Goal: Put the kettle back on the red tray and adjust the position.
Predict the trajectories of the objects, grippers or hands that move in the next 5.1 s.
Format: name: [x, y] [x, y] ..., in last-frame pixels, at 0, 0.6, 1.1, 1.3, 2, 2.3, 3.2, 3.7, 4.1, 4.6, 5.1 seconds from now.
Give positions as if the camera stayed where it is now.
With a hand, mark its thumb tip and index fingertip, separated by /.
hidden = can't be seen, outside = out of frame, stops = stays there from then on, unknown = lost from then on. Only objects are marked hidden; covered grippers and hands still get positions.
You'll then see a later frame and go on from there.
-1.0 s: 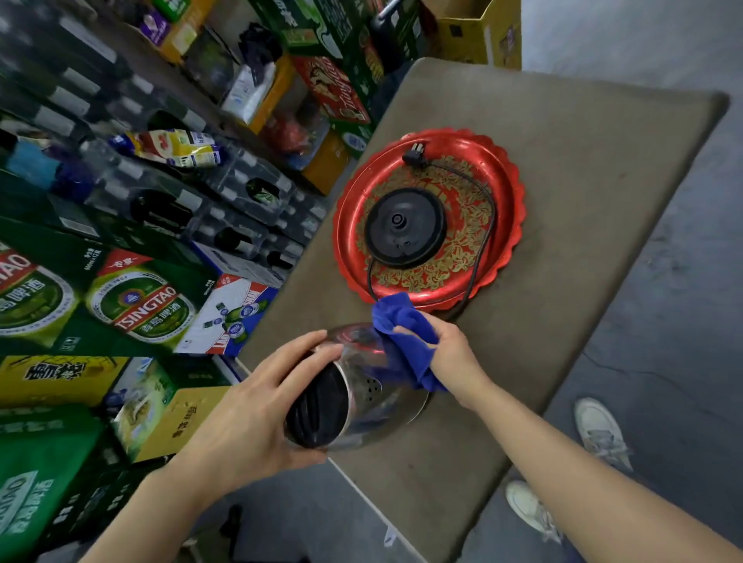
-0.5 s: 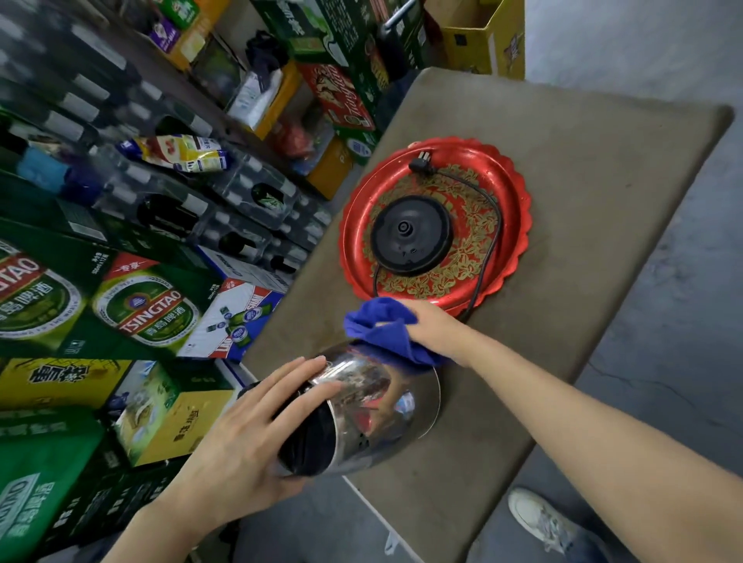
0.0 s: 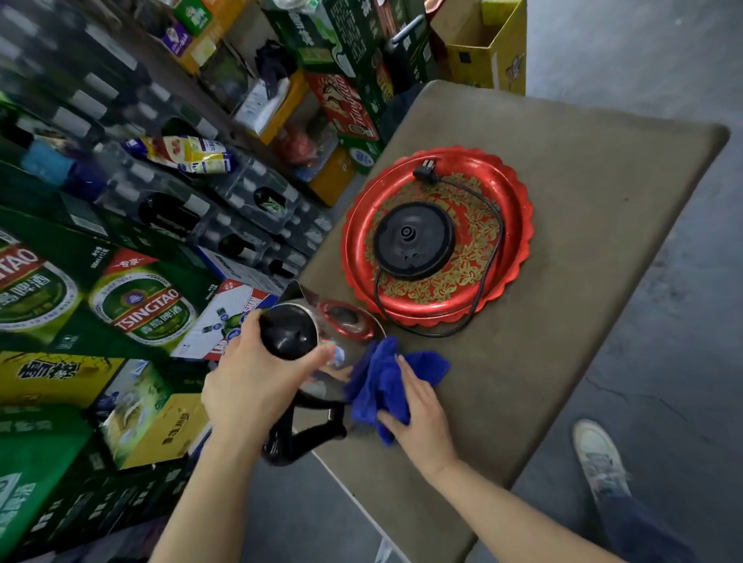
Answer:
steel electric kettle with black handle: [319, 354] [309, 358] [309, 356] [293, 347] [375, 209] [375, 204] [388, 201] [388, 203] [396, 205] [380, 228] [300, 325]
blue cleaning cloth: [389, 383] [386, 381] [534, 250] [539, 249] [556, 236] stops
round red tray with gold pattern: [438, 236] [438, 236] [438, 236] [438, 236] [438, 236] [438, 236] [438, 236] [438, 236] [438, 236] [429, 259] [359, 340]
black kettle base with power cord: [413, 239] [413, 239] [413, 239] [413, 239] [413, 239] [413, 239] [413, 239] [413, 239] [413, 239] [413, 265] [349, 358]
left hand: [338, 345]/[275, 311] [299, 402]/[281, 402] [288, 399]/[275, 395] [260, 399]/[252, 402] [346, 230]/[332, 226] [347, 220]/[339, 217] [374, 228]/[339, 202] [388, 244]/[334, 223] [409, 298]/[370, 311] [390, 330]/[350, 329] [327, 425]/[285, 419]
right hand: [374, 412]/[392, 354] [419, 403]/[384, 357] [574, 263]/[532, 233] [581, 264]/[537, 232] [419, 237]/[423, 174] [399, 226]/[409, 153] [408, 233]/[424, 159] [414, 234]/[425, 163] [464, 166]/[460, 125] [457, 178]/[449, 158] [387, 255]/[378, 234]

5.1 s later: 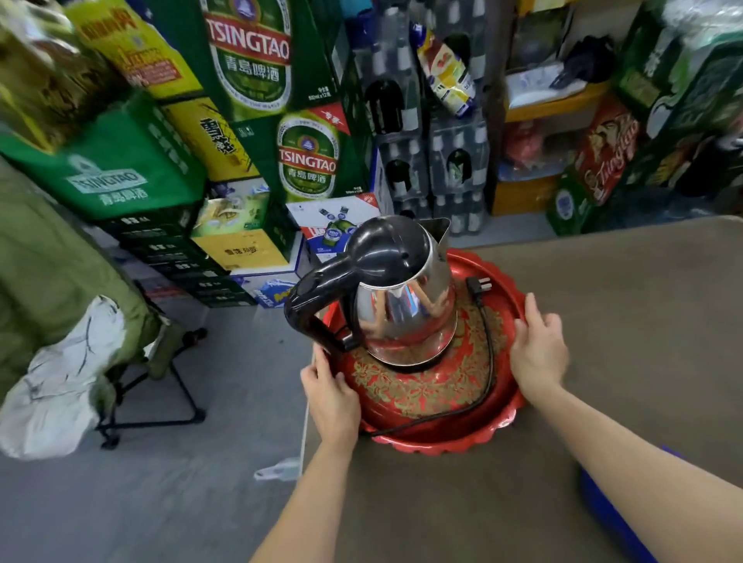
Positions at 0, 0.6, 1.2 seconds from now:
round red tray with gold pattern: [424, 352] [409, 343] [411, 343]
black kettle base with power cord: [409, 361] [395, 352] [399, 348]
left hand: [337, 379]/[316, 340] [323, 359]/[307, 325] [316, 343]/[296, 322]
right hand: [521, 319]/[531, 295] [500, 314]/[512, 294] [498, 323]/[511, 298]

